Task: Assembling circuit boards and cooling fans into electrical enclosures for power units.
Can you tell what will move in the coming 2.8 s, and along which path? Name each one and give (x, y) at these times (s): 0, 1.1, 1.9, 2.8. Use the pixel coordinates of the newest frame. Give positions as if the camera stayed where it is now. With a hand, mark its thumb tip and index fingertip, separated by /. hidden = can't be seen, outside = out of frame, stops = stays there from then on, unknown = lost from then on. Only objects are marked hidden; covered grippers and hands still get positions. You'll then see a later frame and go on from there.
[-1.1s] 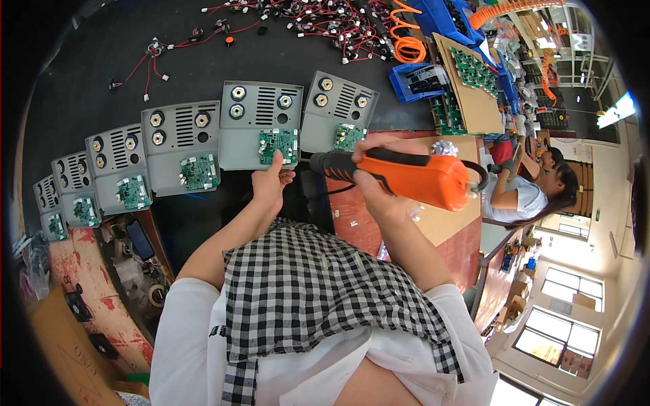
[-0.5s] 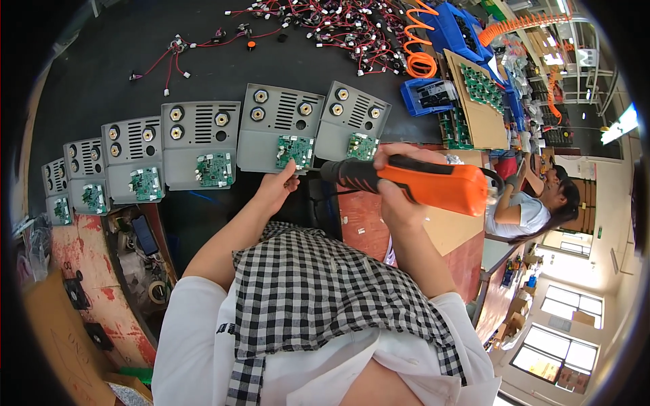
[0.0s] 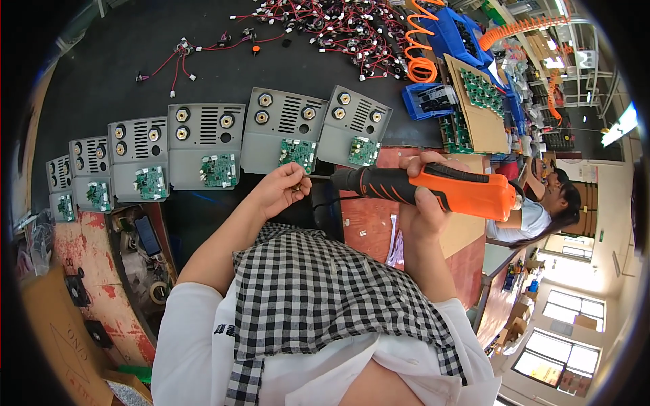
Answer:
orange and black electric screwdriver: (427, 189) (383, 136) (352, 133) (404, 246)
left hand: (300, 170)/(305, 174) (277, 159)/(293, 170) (277, 155)/(290, 169) (248, 193)/(256, 190)
right hand: (420, 195)/(443, 163) (351, 139)/(378, 111) (311, 150)/(323, 118) (386, 255)/(425, 220)

